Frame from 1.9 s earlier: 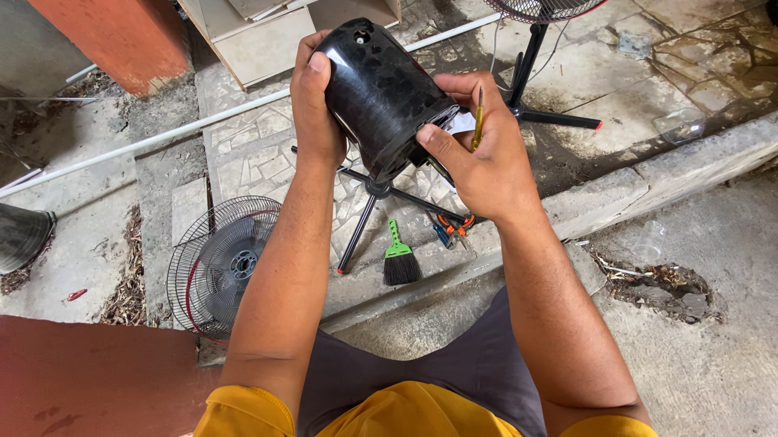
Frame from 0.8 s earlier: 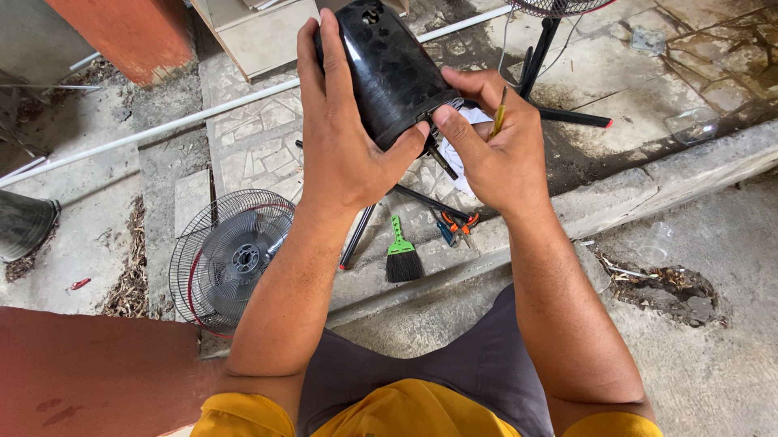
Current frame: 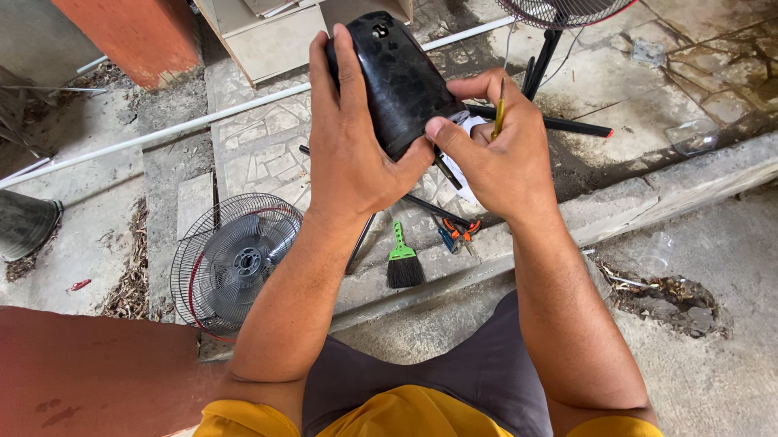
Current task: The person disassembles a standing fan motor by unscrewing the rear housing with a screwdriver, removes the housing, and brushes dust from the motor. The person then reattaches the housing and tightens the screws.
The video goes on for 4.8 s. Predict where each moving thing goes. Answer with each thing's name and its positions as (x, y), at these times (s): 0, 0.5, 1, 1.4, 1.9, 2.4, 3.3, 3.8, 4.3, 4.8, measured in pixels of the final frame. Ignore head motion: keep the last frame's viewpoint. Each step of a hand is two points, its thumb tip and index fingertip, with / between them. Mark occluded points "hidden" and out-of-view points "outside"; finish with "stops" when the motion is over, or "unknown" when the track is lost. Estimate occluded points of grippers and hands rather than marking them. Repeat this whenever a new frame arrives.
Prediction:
black fan motor housing: (399, 85) (401, 87) (401, 91) (402, 90) (400, 90) (401, 90) (394, 85) (396, 81) (391, 86) (407, 125)
yellow screwdriver: (500, 113) (499, 113) (502, 137) (510, 125) (483, 124) (481, 117) (485, 127) (481, 125) (483, 121) (514, 241)
left hand: (429, 135)/(332, 35) (437, 143)/(338, 32) (440, 148)/(345, 34) (434, 144)/(345, 31) (434, 143)/(343, 33) (440, 145)/(347, 31) (423, 138)/(397, 127) (416, 131)/(394, 121) (332, 138)/(371, 105) (396, 154)/(398, 127)
right hand: (438, 127)/(456, 98) (447, 129)/(459, 92) (445, 141)/(439, 125) (456, 129)/(457, 106) (446, 128)/(443, 86) (446, 132)/(443, 88) (442, 131)/(440, 89) (438, 126)/(438, 84) (433, 127)/(438, 74) (490, 237)/(484, 236)

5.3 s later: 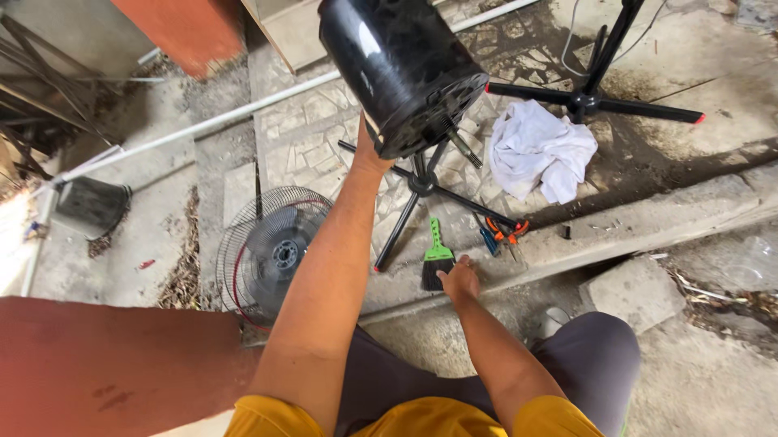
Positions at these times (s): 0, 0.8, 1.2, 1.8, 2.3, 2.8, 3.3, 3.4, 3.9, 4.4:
black fan motor housing: (401, 70) (399, 75) (405, 75) (419, 75) (419, 81) (436, 99) (467, 163) (467, 154) (462, 153) (443, 142)
green brush with black bristles: (436, 257) (547, 228) (478, 253) (456, 261) (466, 309) (621, 301) (596, 59) outside outside outside
left hand: (392, 102)/(399, 87) (392, 99)/(397, 83) (393, 100)/(404, 85) (382, 148)/(418, 93) (380, 156)/(425, 101) (401, 168)/(428, 117) (420, 217)/(443, 122) (416, 217)/(450, 122) (413, 211)/(439, 123) (400, 199)/(424, 112)
right hand: (438, 270)/(464, 258) (531, 228)/(539, 218) (451, 233)/(457, 225) (439, 251)/(447, 235) (436, 287)/(437, 262) (577, 276)/(590, 242) (566, 116)/(571, 70) outside (673, 28)/(674, 27) (702, 213)/(706, 195)

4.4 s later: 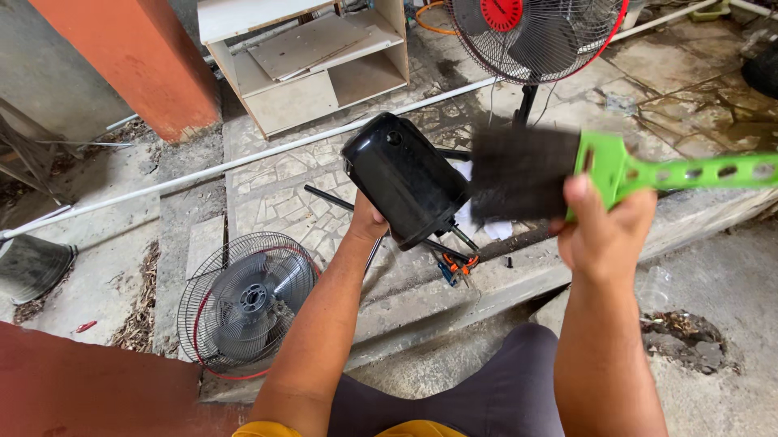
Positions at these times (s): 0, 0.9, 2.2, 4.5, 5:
black fan motor housing: (406, 178) (398, 172) (351, 120) hidden (329, 117)
green brush with black bristles: (608, 170) (494, 268) (445, 287) (443, 272) (443, 272)
left hand: (376, 219)/(390, 161) (376, 216)/(391, 170) (375, 143)/(369, 135) unknown
right hand: (557, 180)/(559, 173) (481, 268)/(484, 269) (448, 293)/(469, 280) (400, 277)/(402, 267) (400, 278)/(402, 269)

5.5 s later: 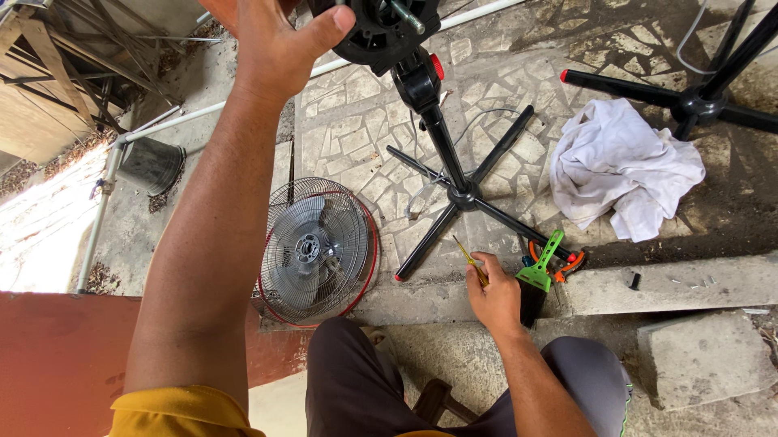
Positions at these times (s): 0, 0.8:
yellow screwdriver: (474, 266) (487, 245)
left hand: (345, 28)/outside (313, 33)/outside
right hand: (470, 267)/(474, 256) (485, 256)/(486, 251)

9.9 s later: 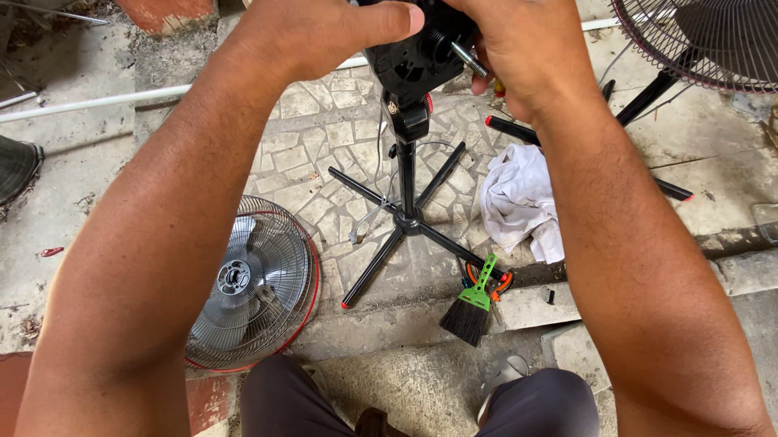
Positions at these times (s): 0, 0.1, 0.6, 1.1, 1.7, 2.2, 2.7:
right hand: outside/(456, 5) outside outside outside/(468, 3) outside outside/(471, 6) outside/(476, 1)

